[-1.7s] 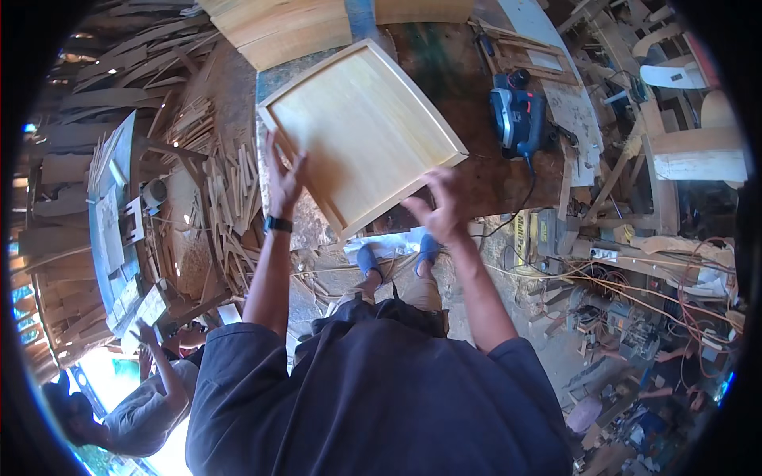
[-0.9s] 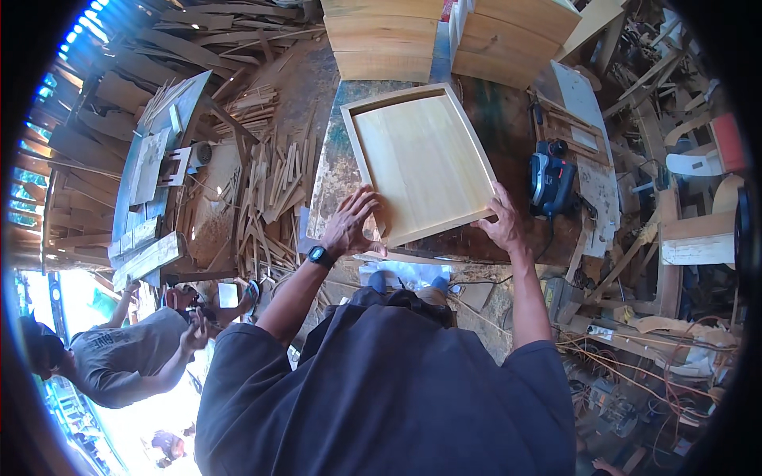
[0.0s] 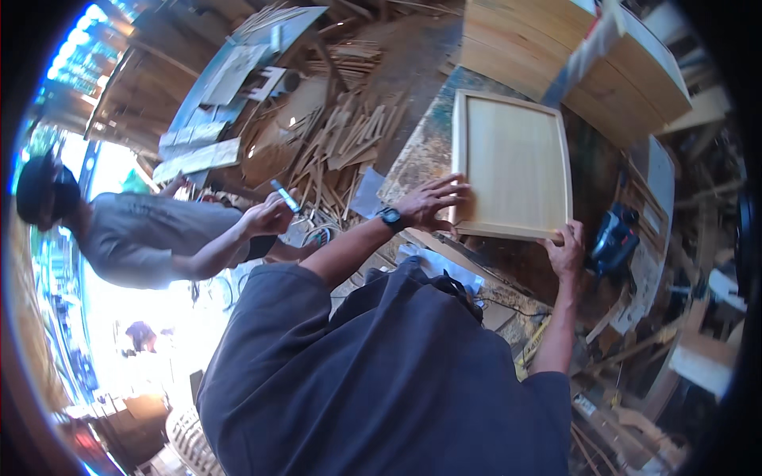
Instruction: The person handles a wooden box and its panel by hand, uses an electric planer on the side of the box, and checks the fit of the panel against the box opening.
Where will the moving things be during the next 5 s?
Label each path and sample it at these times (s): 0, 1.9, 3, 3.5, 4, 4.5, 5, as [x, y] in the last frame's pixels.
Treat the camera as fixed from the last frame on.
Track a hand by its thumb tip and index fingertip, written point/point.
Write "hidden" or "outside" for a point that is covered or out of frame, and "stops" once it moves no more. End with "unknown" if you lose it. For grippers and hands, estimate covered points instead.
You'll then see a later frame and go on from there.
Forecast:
small marker-like tube: [286, 196] [314, 175] hidden hidden hidden hidden hidden
left hand: [453, 233]/[466, 201] [455, 233]/[469, 197] [454, 235]/[465, 199] [454, 237]/[468, 197] [454, 232]/[465, 197] [466, 177]/[451, 148] [450, 173]/[441, 143]
right hand: [545, 240]/[560, 231] [328, 196]/[331, 180] unknown

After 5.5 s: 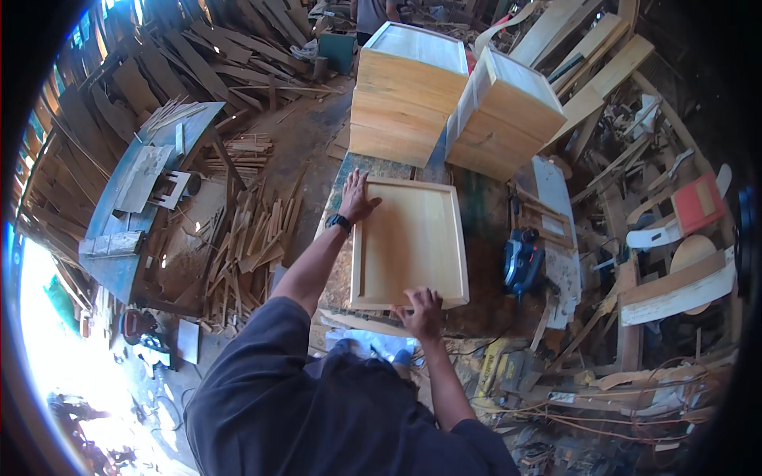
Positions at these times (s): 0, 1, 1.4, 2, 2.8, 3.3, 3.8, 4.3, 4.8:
left hand: [381, 202]/[366, 173] [378, 203]/[354, 182] [365, 240]/[349, 219] [349, 310]/[361, 283] [351, 309]/[359, 284] [353, 306]/[361, 281] [359, 292]/[363, 264] [369, 248]/[352, 227] [366, 244]/[354, 227]
right hand: [394, 308]/[408, 295] [395, 309]/[408, 293] [400, 308]/[414, 290] [436, 307]/[456, 294] [438, 305]/[456, 297] [438, 304]/[459, 296] [418, 305]/[436, 290] [382, 308]/[396, 295] [383, 319]/[397, 309]

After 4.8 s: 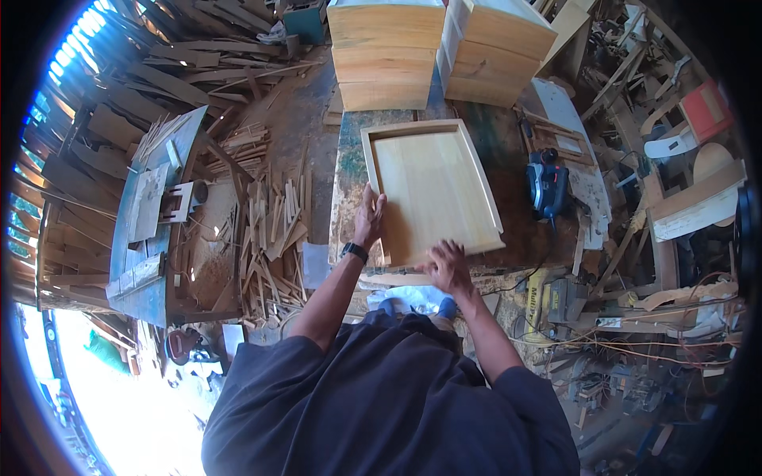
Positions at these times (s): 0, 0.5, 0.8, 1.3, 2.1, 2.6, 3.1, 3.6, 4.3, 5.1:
wooden sliding lid panel: [430, 198] [427, 184] [434, 194] [431, 188] [428, 187] [432, 189] [429, 187] [428, 184] [433, 180] [435, 195]
left hand: [383, 196]/[367, 182] [381, 196]/[364, 182] [395, 163]/[376, 136] [408, 147]/[395, 128] [401, 144]/[390, 128] [409, 144]/[400, 129] [421, 141]/[405, 124] [361, 243]/[352, 231] [385, 237]/[374, 228] [400, 247]/[397, 260]
right hand: [418, 268]/[430, 255] [413, 254]/[420, 231] [417, 264]/[425, 241] [413, 256]/[421, 230] [412, 255]/[418, 228] [413, 256]/[418, 229] [413, 256]/[418, 229] [494, 273]/[505, 262] [492, 210]/[503, 199] [460, 254]/[464, 232]

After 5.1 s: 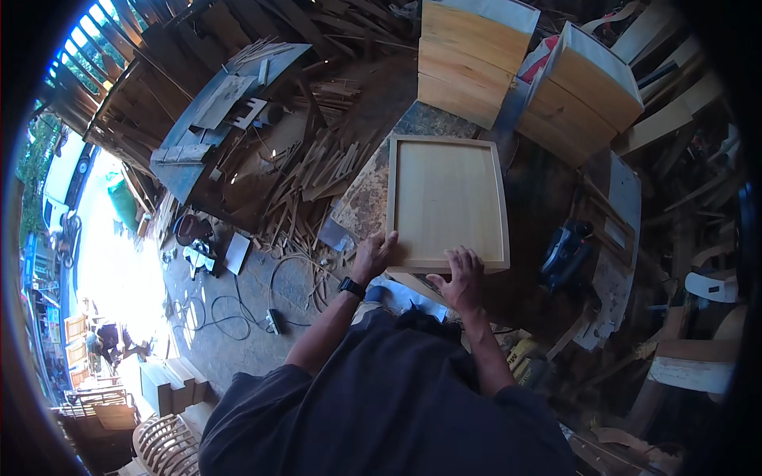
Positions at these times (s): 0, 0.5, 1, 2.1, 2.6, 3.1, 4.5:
wooden sliding lid panel: [446, 202] [447, 205] [449, 216] [450, 209] [448, 206] [450, 207] [444, 232]
left hand: [393, 233]/[388, 245] [388, 225]/[387, 228] [398, 218]/[385, 207] [396, 199]/[387, 188] [389, 197]/[381, 185] [390, 197]/[381, 185] [391, 204]/[385, 198]
right hand: [443, 268]/[456, 251] [430, 273]/[444, 262] [426, 285]/[444, 275] [420, 272]/[439, 260] [420, 269]/[439, 259] [423, 268]/[441, 259] [486, 284]/[494, 286]

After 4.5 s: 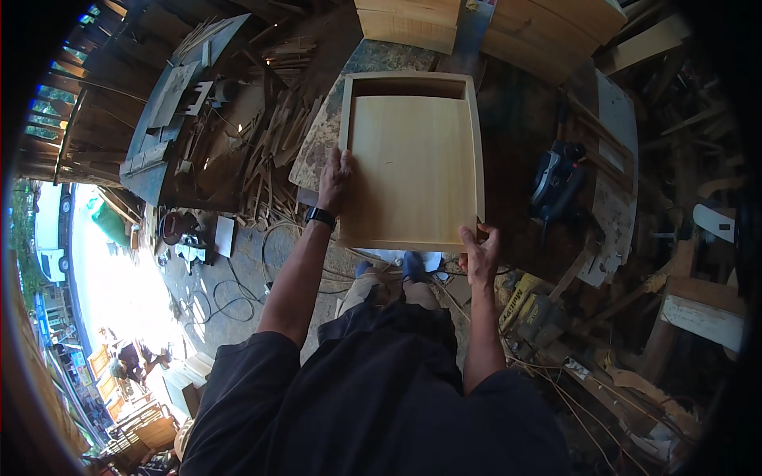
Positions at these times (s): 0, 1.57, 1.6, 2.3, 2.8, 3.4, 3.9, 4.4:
wooden sliding lid panel: [410, 171] [414, 203] [404, 194] [403, 170] [396, 166] [418, 168] stops
open wooden box: [410, 149] [412, 106] stops
blue electric planer: [556, 183] [556, 183] [556, 183] [556, 183] [552, 192] [566, 234] [510, 224] [503, 168]
left hand: [345, 152]/[340, 146] [337, 187]/[345, 179] [330, 170]/[338, 168] [323, 126]/[326, 142] [319, 122]/[320, 139] [342, 123]/[336, 134] [413, 105]/[404, 100] [418, 104]/[405, 107]
right hand: [468, 224]/[480, 225] [340, 291]/[342, 272] [328, 310]/[333, 293] [574, 187]/[592, 186] [566, 179]/[574, 175] [588, 244]/[595, 234] [529, 227]/[541, 220] [518, 142]/[531, 142]

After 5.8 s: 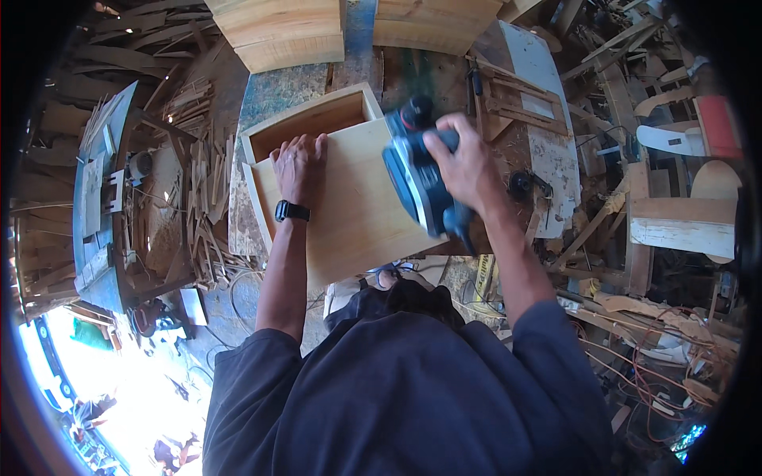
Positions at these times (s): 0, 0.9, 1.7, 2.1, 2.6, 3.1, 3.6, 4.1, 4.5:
wooden sliding lid panel: [345, 200] [350, 200] [342, 201] [347, 203] [343, 202] [335, 204] [298, 261] [287, 295] [269, 271]
blue electric planer: [424, 170] [457, 151] [442, 221] [417, 163] [426, 190] [483, 174] [492, 158] stops
left hand: [325, 138]/[313, 145] [323, 139]/[312, 149] [326, 138]/[315, 147] [326, 136]/[315, 144] [326, 138]/[315, 144] [290, 140]/[275, 169] [183, 257]/[211, 268] [193, 310]/[197, 293] [193, 304]/[200, 279]
right hand: [432, 138]/[446, 129] [477, 125]/[484, 118] [453, 203]/[464, 189] [423, 125]/[437, 118] [436, 160]/[450, 148] [511, 152]/[514, 149] [503, 140]/[511, 137] [500, 140]/[518, 132] [501, 168]/[526, 156]

